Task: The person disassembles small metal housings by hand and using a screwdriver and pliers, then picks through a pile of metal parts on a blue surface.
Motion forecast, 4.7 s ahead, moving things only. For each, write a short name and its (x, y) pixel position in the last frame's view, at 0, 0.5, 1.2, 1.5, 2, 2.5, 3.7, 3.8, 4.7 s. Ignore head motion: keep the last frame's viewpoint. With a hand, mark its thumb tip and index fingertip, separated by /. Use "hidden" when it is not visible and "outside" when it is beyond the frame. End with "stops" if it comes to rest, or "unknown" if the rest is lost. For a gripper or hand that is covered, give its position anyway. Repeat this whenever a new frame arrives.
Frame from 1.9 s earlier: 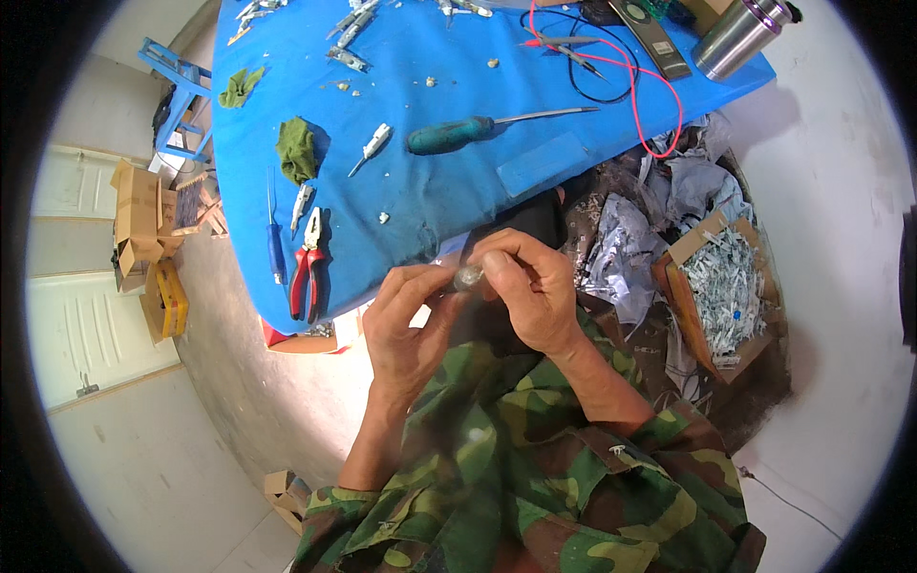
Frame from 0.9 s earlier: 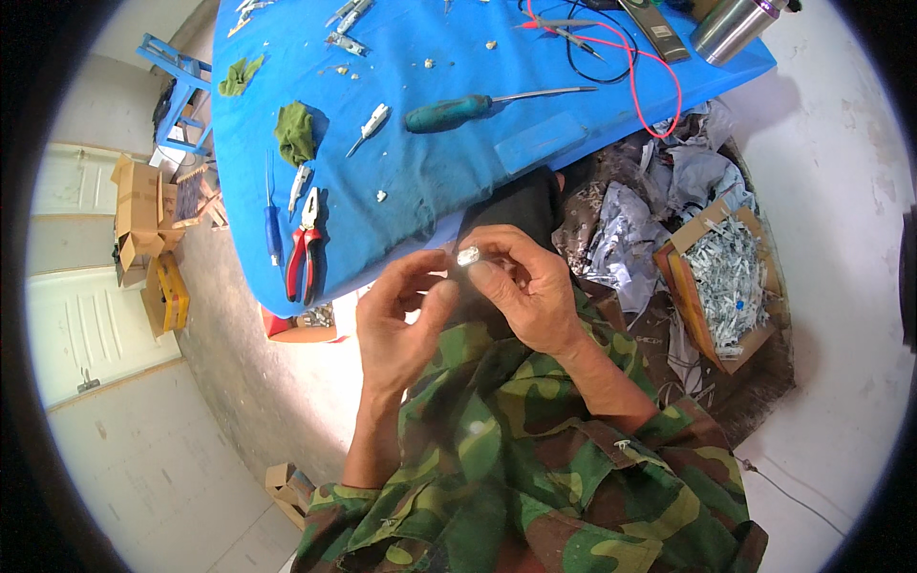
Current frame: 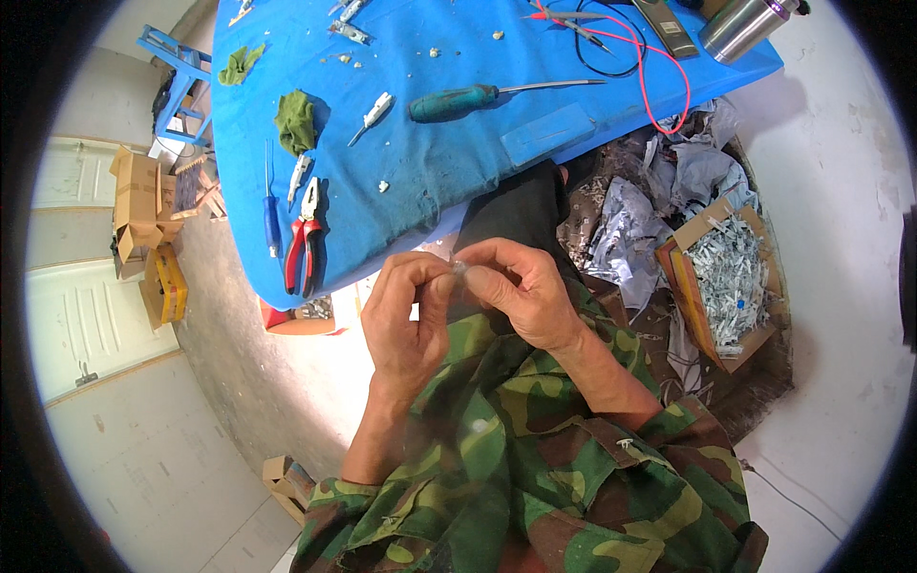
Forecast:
small metal part with white plastic cap: (458, 268) (462, 264) (444, 271) (447, 280) (441, 292) (454, 272) (442, 280) (443, 278) (370, 348)
left hand: (448, 274)/(441, 277) (422, 280)/(423, 273) (429, 290)/(431, 282) (434, 300)/(432, 291) (424, 302)/(420, 298) (399, 301)/(389, 311) (443, 296)/(431, 276) (443, 291)/(436, 275) (363, 339)/(350, 332)
right hand: (469, 276)/(457, 265) (473, 270)/(461, 256) (456, 283)/(450, 268) (457, 287)/(451, 275) (453, 294)/(449, 282) (461, 277)/(451, 266) (453, 276)/(440, 271) (453, 274)/(439, 269) (440, 284)/(431, 285)

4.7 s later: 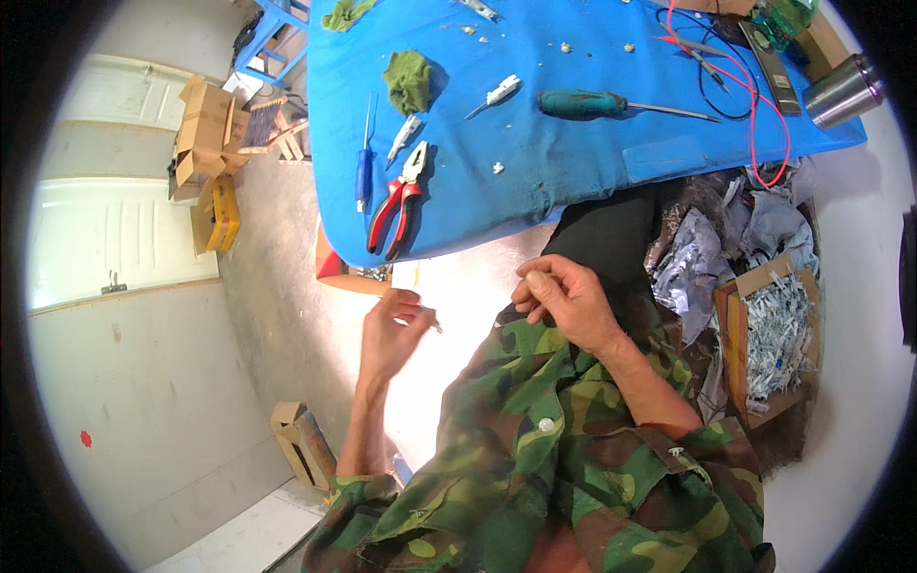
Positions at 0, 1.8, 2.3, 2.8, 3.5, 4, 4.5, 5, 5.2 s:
left hand: (430, 313)/(417, 303) (554, 52)/(552, 47) (604, 46)/(604, 45) (589, 46)/(583, 47) (450, 45)/(444, 48) (618, 55)/(617, 55) (770, 260)/(776, 231) (651, 231)/(648, 218) (638, 225)/(633, 214)
right hand: (531, 278)/(519, 276) (540, 253)/(526, 256) (538, 242)/(521, 249) (541, 242)/(527, 248) (536, 242)/(521, 249) (519, 233)/(507, 247) (525, 246)/(517, 231) (518, 247)/(509, 227) (546, 243)/(530, 237)

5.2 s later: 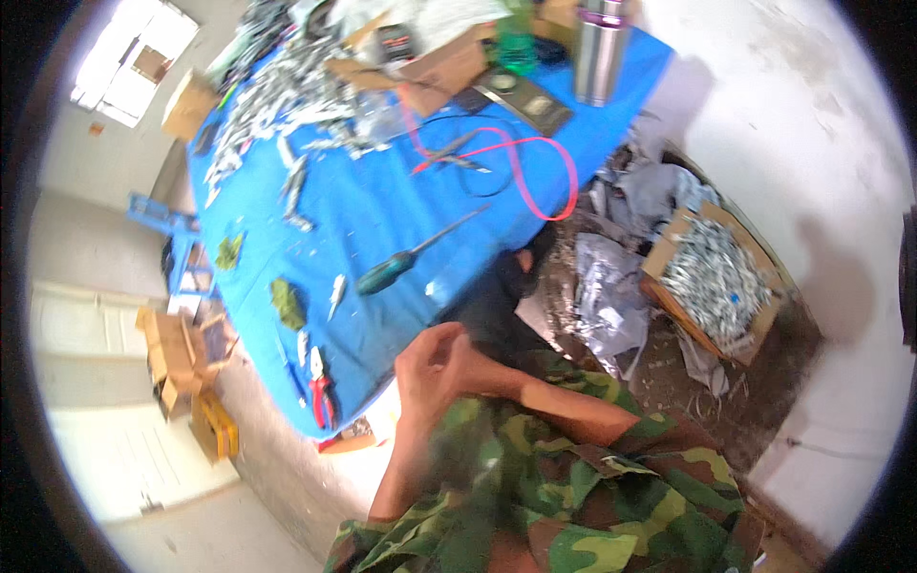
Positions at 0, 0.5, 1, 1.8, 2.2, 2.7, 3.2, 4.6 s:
short white and metal housing piece: (302, 348) (302, 348) (302, 348) (302, 348) (302, 348) (302, 349) (283, 335) hidden
left hand: (456, 339)/(453, 331) (358, 331)/(351, 324) (335, 306)/(330, 304) (517, 326)/(514, 298) (437, 338)/(432, 327) (313, 349)/(305, 345) (288, 342)/(295, 342) (428, 336)/(427, 324)

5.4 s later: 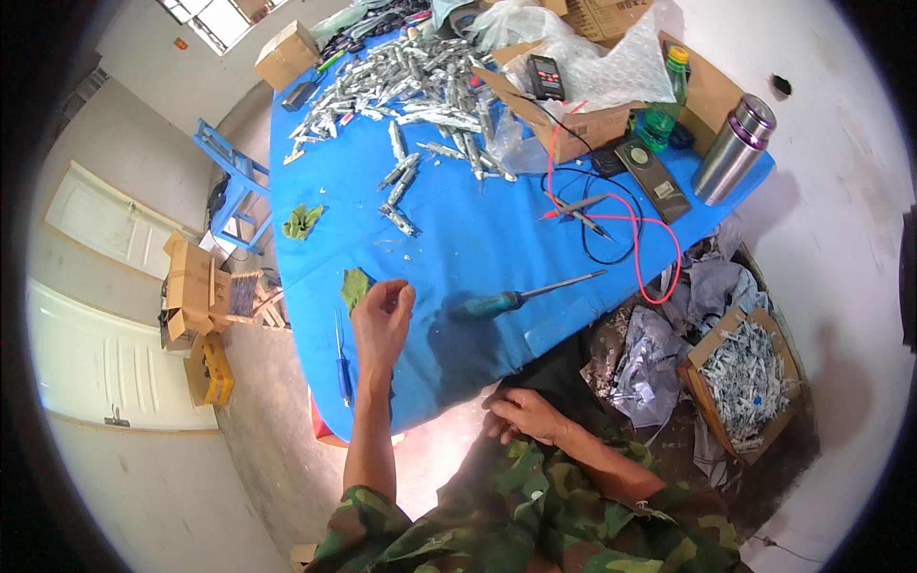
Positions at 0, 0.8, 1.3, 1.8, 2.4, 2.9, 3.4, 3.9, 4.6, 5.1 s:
long white housing with metal mechanism: (396, 139) (396, 139) (390, 144) (436, 267) (480, 442) (463, 451) (468, 451) (480, 449) (542, 420) (534, 423)
white plastic end piece: hidden hidden hidden hidden hidden hidden hidden hidden (442, 435) (432, 352)
left hand: (410, 288)/(406, 286) (396, 166)/(382, 167) (382, 158)/(381, 160) (395, 302)/(398, 303) (459, 432)/(456, 421) (439, 429)/(451, 419) (443, 430)/(454, 423) (446, 433)/(455, 427) (424, 414)/(435, 410) (442, 346)/(433, 337)
right hand: (493, 404)/(485, 408) (485, 426)/(478, 437) (485, 425)/(478, 442) (493, 424)/(482, 423) (503, 440)/(493, 422) (475, 457)/(474, 450) (483, 453)/(478, 454) (502, 436)/(495, 444) (551, 402)/(527, 416) (537, 406)/(518, 418)

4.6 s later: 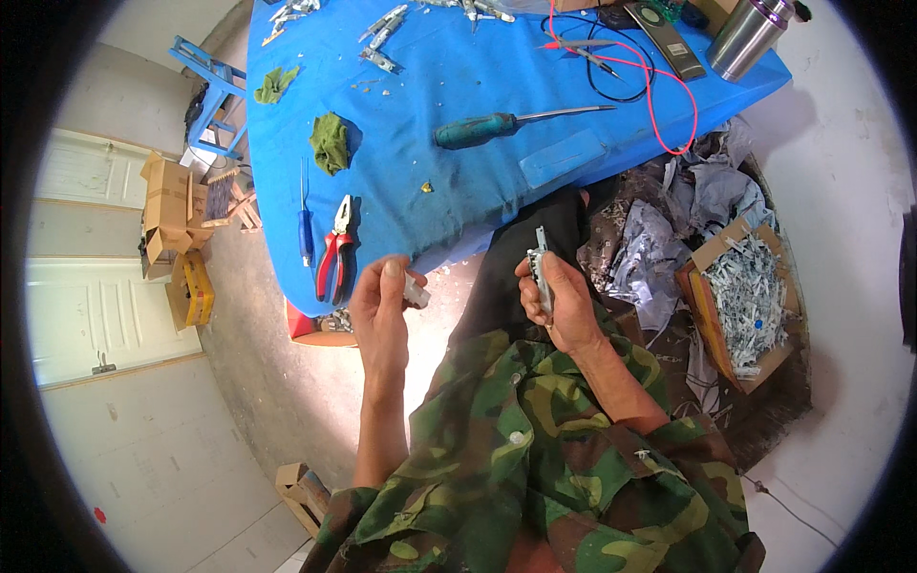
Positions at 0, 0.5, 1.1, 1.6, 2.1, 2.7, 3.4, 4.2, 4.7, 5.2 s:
long white housing with metal mechanism: (542, 272) (531, 279) (531, 265) (539, 242) (536, 285) (536, 310) (522, 292) (522, 272) (526, 277) (527, 282)
white plastic end piece: (414, 292) (408, 195) (377, 199) hidden hidden hidden hidden hidden hidden hidden
left hand: (392, 261)/(408, 261) (420, 186)/(410, 178) (366, 188)/(376, 177) (669, 265)/(670, 233) (493, 238)/(495, 227) (511, 262)/(518, 268) (490, 245)/(498, 252) (513, 282)/(511, 269) (513, 283)/(510, 281) (505, 269)/(503, 271)
right hand: (551, 255)/(521, 274) (533, 262)/(510, 279) (529, 254)/(505, 277) (532, 251)/(511, 262) (530, 262)/(507, 274) (531, 286)/(506, 300) (530, 286)/(505, 293) (532, 285)/(512, 267) (535, 276)/(518, 262) (539, 274)/(517, 264)

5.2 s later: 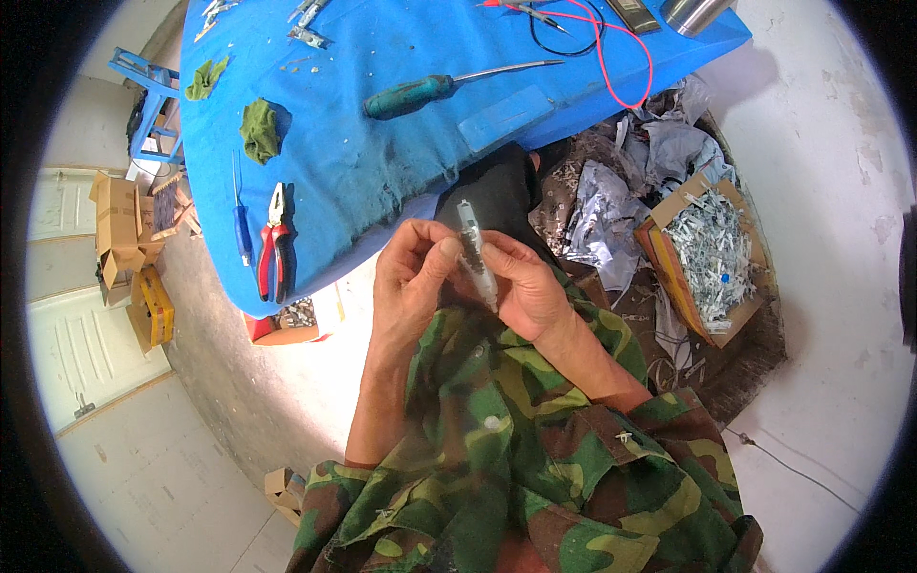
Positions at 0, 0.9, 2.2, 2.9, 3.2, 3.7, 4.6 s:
long white housing with metal mechanism: (477, 255) (482, 252) (486, 253) (543, 231) (548, 229) (541, 239) (527, 244)
white plastic cover strip: hidden (459, 248) (467, 243) (490, 272) (474, 254) (420, 221) hidden
left hand: (452, 242)/(451, 245) (472, 257)/(456, 236) (477, 252)/(462, 233) (477, 253)/(463, 244) (451, 239)/(448, 218) (382, 218)/(383, 197) (539, 209)/(530, 194)
right hand: (490, 245)/(466, 235) (490, 252)/(475, 236) (495, 241)/(476, 226) (555, 200)/(537, 190) (569, 197)/(536, 185) (556, 206)/(526, 194) (537, 207)/(517, 206)

